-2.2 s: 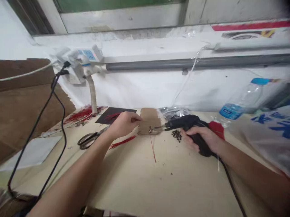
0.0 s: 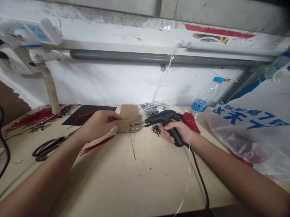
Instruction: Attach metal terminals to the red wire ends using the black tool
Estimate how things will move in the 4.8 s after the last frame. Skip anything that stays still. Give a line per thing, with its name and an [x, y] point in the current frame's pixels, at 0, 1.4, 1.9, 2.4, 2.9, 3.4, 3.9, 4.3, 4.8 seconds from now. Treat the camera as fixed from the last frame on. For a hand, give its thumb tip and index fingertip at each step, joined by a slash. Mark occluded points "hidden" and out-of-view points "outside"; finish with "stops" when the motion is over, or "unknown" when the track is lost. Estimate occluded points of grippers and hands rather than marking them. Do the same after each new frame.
black soldering gun: [166, 118] [163, 117] [163, 119] [163, 116] [158, 112] [152, 106] [156, 110] stops
short dark wire: [123, 120] [123, 121] [122, 120] [124, 122] [120, 119] [114, 116] [117, 117] [119, 119] [113, 118]
left hand: [120, 121]/[122, 121] [121, 123]/[125, 122] [124, 120]/[125, 121] [125, 119]/[126, 120] [121, 114]/[121, 114] [115, 110]/[115, 109] [117, 111]/[117, 111] [119, 114]/[119, 114] [112, 108]/[113, 105]
right hand: [165, 128]/[164, 129] [163, 127]/[162, 130] [163, 129]/[162, 131] [164, 126]/[164, 130] [161, 121]/[160, 124] [156, 115]/[154, 117] [159, 121]/[156, 123] [159, 120]/[156, 123] [158, 118]/[157, 119]

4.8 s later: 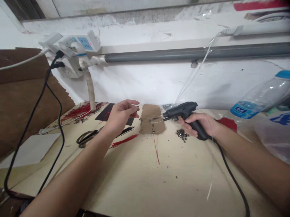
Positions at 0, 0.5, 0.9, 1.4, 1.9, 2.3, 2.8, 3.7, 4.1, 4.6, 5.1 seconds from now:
black soldering gun: [186, 110] [185, 109] [186, 108] [186, 109] [186, 109] [186, 109] [186, 109] [186, 109] [185, 109] [196, 110] [199, 119]
short dark wire: [139, 117] [146, 140] hidden hidden hidden hidden hidden [145, 144] [143, 135] [144, 129] [145, 126]
left hand: [139, 108]/[139, 105] [150, 135]/[151, 140] [151, 137]/[149, 142] [154, 136]/[145, 142] [152, 137]/[145, 142] [151, 137]/[144, 141] [150, 136]/[144, 142] [139, 147]/[138, 147] [135, 139]/[134, 141] [138, 135]/[139, 132] [144, 128]/[146, 125]
right hand: [187, 121]/[186, 123] [186, 119]/[186, 121] [186, 119]/[186, 120] [186, 120]/[184, 120] [183, 117]/[173, 117] unknown

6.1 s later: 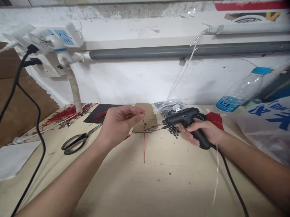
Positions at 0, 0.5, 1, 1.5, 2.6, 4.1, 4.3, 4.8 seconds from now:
short dark wire: [144, 120] [138, 123] [137, 122] [137, 123] [138, 124] [140, 125] stops
left hand: [145, 115]/[144, 113] [139, 119]/[138, 116] [138, 118]/[136, 116] [138, 118]/[136, 116] [139, 120]/[137, 117] [141, 122]/[140, 120] stops

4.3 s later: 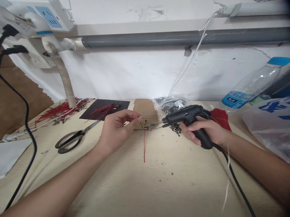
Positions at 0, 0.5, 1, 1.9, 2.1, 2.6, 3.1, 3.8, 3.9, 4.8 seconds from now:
left hand: [141, 118]/[140, 117] [141, 118]/[140, 118] [141, 119]/[140, 118] [142, 119]/[140, 118] [142, 119]/[140, 117] [142, 120]/[141, 118] [142, 119]/[140, 118] [142, 120]/[141, 118] [142, 120]/[141, 118] [143, 124]/[146, 123]

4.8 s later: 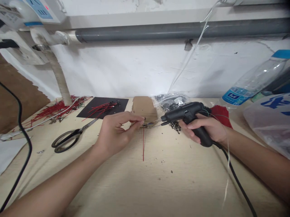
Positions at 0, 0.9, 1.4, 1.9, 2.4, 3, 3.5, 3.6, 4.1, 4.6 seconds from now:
left hand: [142, 122]/[144, 121] [143, 123]/[146, 123] [143, 124]/[146, 123] [143, 125]/[146, 124] [143, 125]/[147, 125] [143, 126]/[148, 125] stops

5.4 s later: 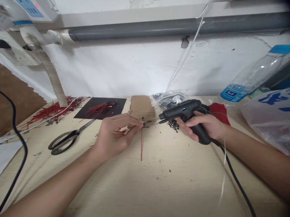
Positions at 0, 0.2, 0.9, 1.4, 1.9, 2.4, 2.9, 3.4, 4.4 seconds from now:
left hand: [140, 126]/[144, 127] [140, 127]/[145, 126] [140, 126]/[145, 125] [140, 126]/[145, 125] [140, 126]/[145, 126] [139, 125]/[144, 125] [136, 122]/[138, 120] [137, 124]/[139, 122] [138, 126]/[142, 124]

